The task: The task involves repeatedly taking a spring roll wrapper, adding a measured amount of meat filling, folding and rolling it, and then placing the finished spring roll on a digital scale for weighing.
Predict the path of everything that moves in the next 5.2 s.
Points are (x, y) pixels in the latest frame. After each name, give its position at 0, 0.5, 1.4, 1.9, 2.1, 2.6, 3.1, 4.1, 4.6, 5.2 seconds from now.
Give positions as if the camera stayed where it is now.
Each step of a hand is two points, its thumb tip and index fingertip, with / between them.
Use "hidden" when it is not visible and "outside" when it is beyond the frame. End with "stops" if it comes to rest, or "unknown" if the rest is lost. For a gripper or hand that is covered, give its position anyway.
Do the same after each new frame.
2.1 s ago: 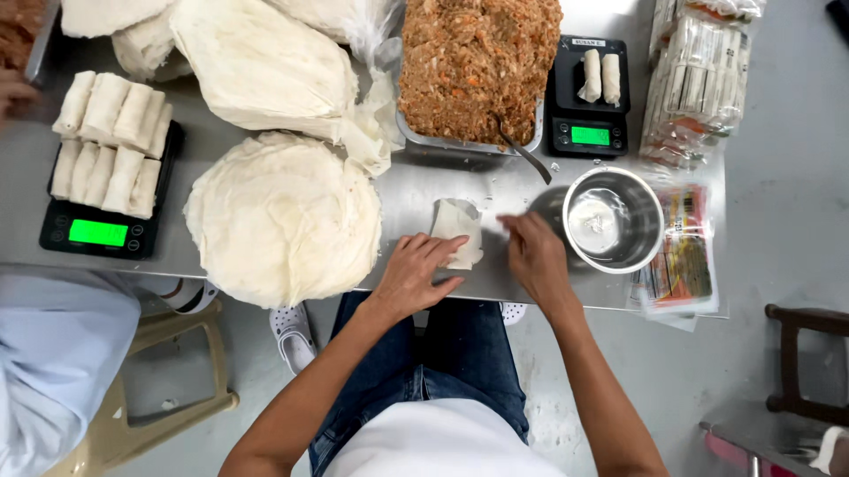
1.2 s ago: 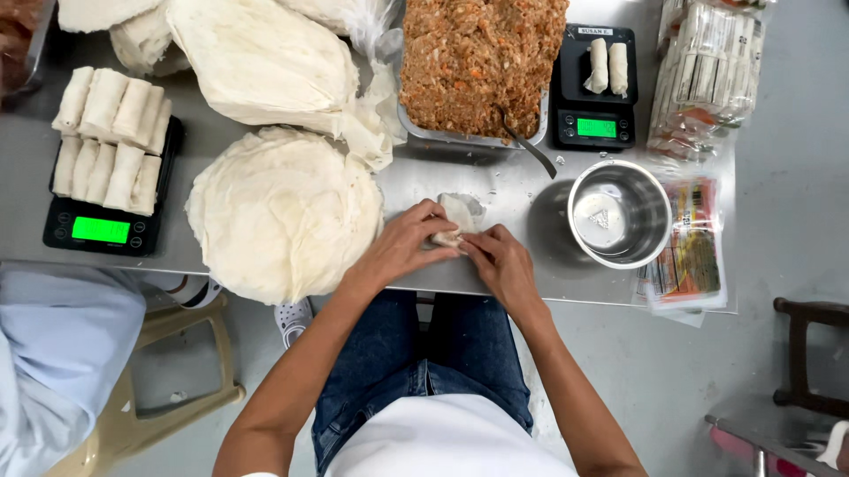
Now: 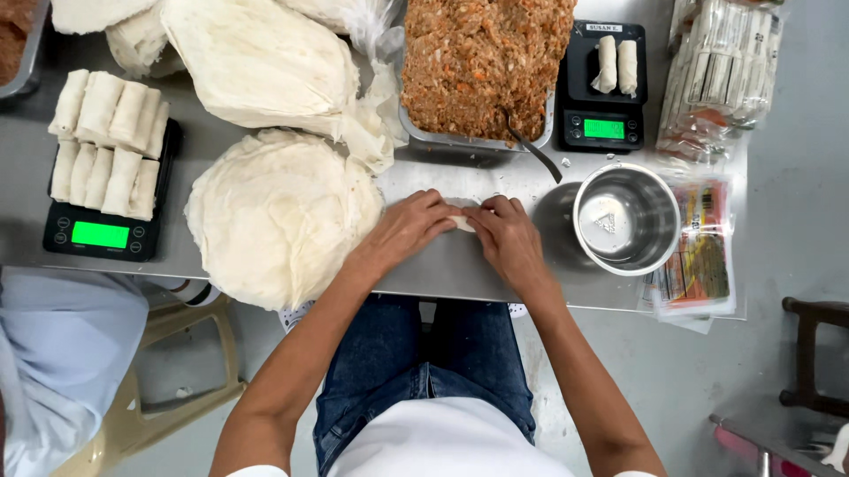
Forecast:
white spring roll: (462, 219) (453, 205) (535, 156) (639, 58) (637, 59) (626, 76) stops
spring roll wrapper / white spring roll: hidden hidden hidden hidden hidden hidden (362, 265) (465, 241) stops
left hand: (455, 227)/(456, 218) (456, 221)/(460, 187) (467, 217)/(476, 183) (411, 276)/(425, 266) (339, 261)/(348, 245) (280, 223)/(288, 216) (319, 230)/(327, 215) (408, 252)/(408, 234) (419, 258)/(423, 240) (423, 274)/(417, 242)
right hand: (471, 226)/(463, 216) (471, 233)/(461, 195) (549, 170)/(551, 158) (641, 50)/(640, 57) (640, 59)/(638, 68) (626, 75)/(615, 67) (409, 264)/(411, 200) (433, 284)/(426, 277) (428, 274)/(438, 262) (435, 274)/(433, 270)

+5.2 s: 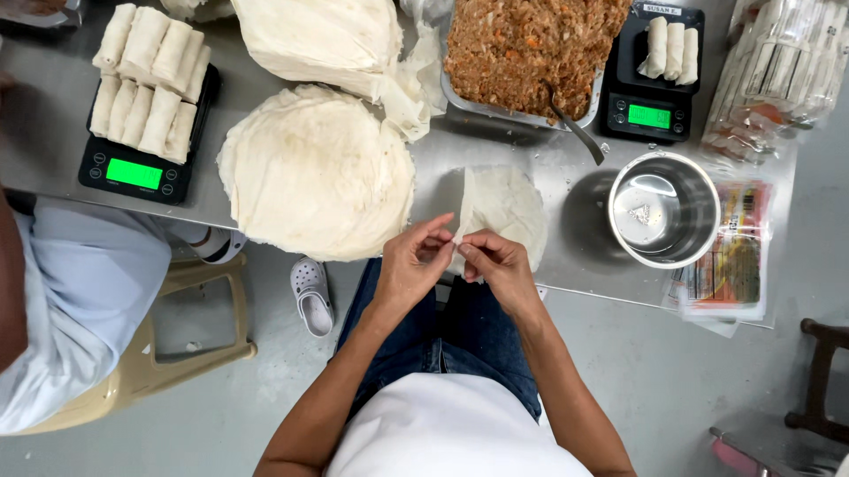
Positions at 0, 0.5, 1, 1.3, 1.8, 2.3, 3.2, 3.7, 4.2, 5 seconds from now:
spring roll wrapper / white spring roll: (501, 219) (500, 218) (500, 218) (497, 219) (494, 218) (472, 222) (459, 233) (465, 234) (458, 218) (497, 194)
thin round wrapper: hidden hidden hidden hidden hidden hidden hidden hidden (438, 229) (357, 172)
left hand: (452, 244)/(448, 211) (451, 245)/(444, 214) (444, 241)/(444, 217) (445, 241)/(447, 221) (447, 233)/(455, 220) (431, 217)/(445, 198) (418, 228)/(440, 209) (428, 233)/(455, 194) (434, 198)/(448, 177) (296, 148)/(305, 138)
right hand: (462, 247)/(461, 243) (462, 248)/(460, 243) (463, 251)/(460, 245) (467, 236)/(465, 235) (470, 229)/(474, 219) (481, 227)/(471, 218) (467, 205)/(470, 189) (474, 215)/(471, 186) (471, 212)/(474, 189) (539, 180)/(546, 185)

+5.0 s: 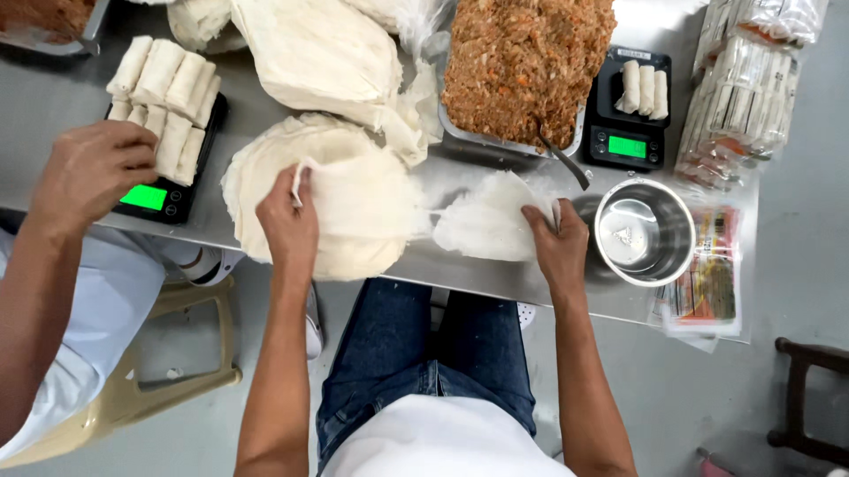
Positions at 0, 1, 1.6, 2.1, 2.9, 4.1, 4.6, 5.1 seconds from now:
spring roll wrapper / white spring roll: (491, 220) (485, 232) (479, 233) (481, 233) (475, 236) (479, 227) (476, 227) (475, 242)
thin round wrapper: (361, 199) (322, 196) stops
metal fork: (561, 156) (561, 156) (594, 122) (589, 138) (556, 251) (568, 163) stops
left hand: (304, 176)/(313, 167) (497, 294)/(491, 247) (465, 265)/(465, 243) (469, 263)/(461, 228) (471, 300)/(455, 231) (467, 249)/(470, 243) (473, 264)/(475, 255) (475, 270)/(483, 261)
right hand: (530, 207)/(537, 212) (591, 193)/(584, 180) (618, 145)/(615, 142) (611, 159)/(605, 151) (563, 258)/(555, 246) (499, 257)/(504, 256) (493, 258)/(490, 240) (489, 293)/(470, 279)

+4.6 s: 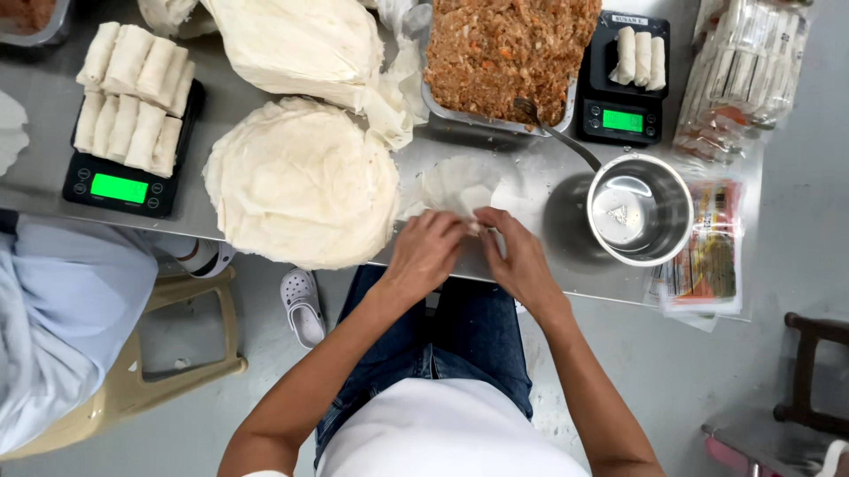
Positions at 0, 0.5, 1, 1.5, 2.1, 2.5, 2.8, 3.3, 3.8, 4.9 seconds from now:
spring roll wrapper / white spring roll: (464, 205) (464, 221) (464, 225) (465, 225) (461, 220) (466, 213) (462, 213) (453, 193) (484, 187) (650, 65)
left hand: (462, 244)/(464, 235) (464, 250)/(472, 241) (480, 284)/(474, 248) (480, 283)/(478, 244) (461, 231)/(460, 232) (465, 221)/(463, 220) (459, 219)/(458, 214) (461, 202)/(460, 183) (483, 187)/(495, 166) (636, 82)/(634, 44)
right hand: (482, 237)/(478, 219) (480, 273)/(460, 259) (592, 218)/(568, 200) (502, 197)/(468, 184) (475, 241)/(473, 233) (479, 222)/(472, 218) (473, 216)/(468, 211) (480, 227)/(458, 189) (481, 202)/(482, 176) (663, 64)/(663, 70)

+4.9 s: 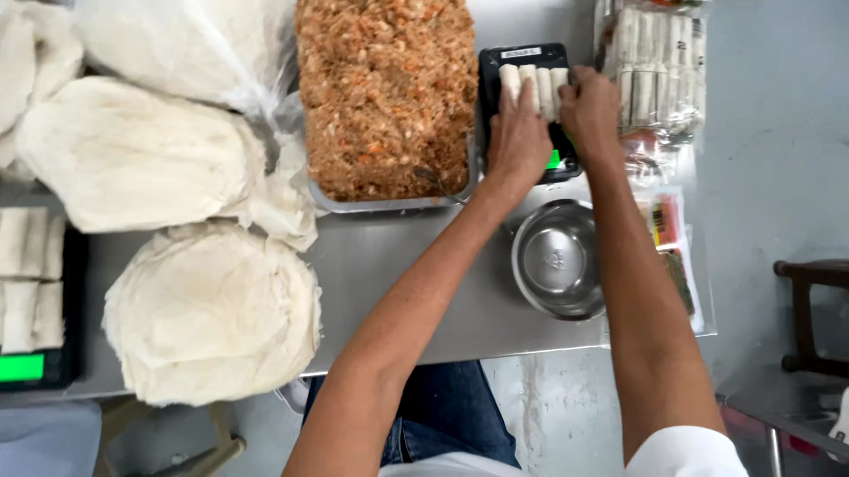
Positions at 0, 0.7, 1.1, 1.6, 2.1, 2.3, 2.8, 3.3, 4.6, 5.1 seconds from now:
spring roll wrapper / white spring roll: (560, 90) (537, 149) stops
spring roll wrapper / white spring roll: hidden hidden (361, 410) (384, 342) (395, 316) (395, 322) (395, 317) (392, 320) (391, 319) (398, 306)
metal fork: (454, 196) (454, 196) (454, 196) (454, 196) (452, 195) (485, 174) (484, 174) (436, 337) (479, 209) (479, 209)
left hand: (543, 122)/(531, 82) (251, 348)/(251, 329) (293, 367)/(333, 324) (354, 358)/(381, 336) (429, 320)/(412, 268) (416, 339)/(393, 289) (416, 386)/(407, 373) (410, 367)/(372, 309) (396, 366)/(391, 328) (419, 346)/(424, 327)
right hand: (571, 88)/(574, 94) (386, 362)/(373, 354) (391, 355)/(396, 336) (421, 375)/(404, 351) (466, 209)/(471, 196) (511, 191)/(505, 179) (503, 187)/(490, 171) (463, 347)/(453, 337) (413, 358)/(403, 345) (452, 344)/(455, 334)

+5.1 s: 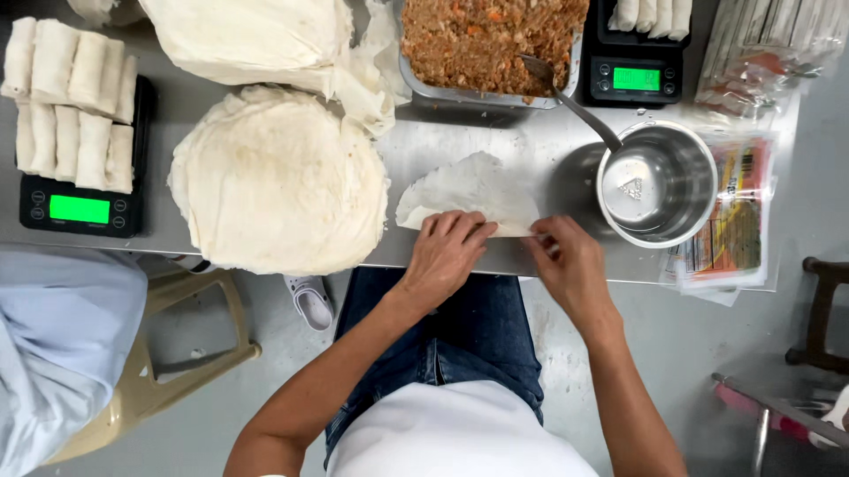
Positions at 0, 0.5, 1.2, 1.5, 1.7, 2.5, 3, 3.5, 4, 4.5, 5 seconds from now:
spring roll wrapper / white spring roll: (471, 201) (472, 219) (471, 223) (471, 224) (469, 223) (475, 212) (479, 205) (475, 193) (472, 216) (489, 235) outside
left hand: (485, 246)/(496, 224) (453, 242)/(465, 233) (488, 274)/(476, 249) (487, 273)/(478, 247) (479, 271)/(478, 234) (470, 229)/(469, 223) (472, 214)/(470, 207) (466, 194)/(467, 188) (473, 218)/(476, 189) (506, 244)/(511, 229) (664, 5)/outside
right hand: (521, 246)/(526, 236) (491, 260)/(473, 246) (534, 193)/(493, 179) (511, 190)/(470, 177) (501, 197)/(458, 189) (482, 236)/(480, 220) (485, 211)/(483, 204) (484, 198)/(477, 194) (484, 207)/(470, 204) (498, 251)/(502, 230) outside

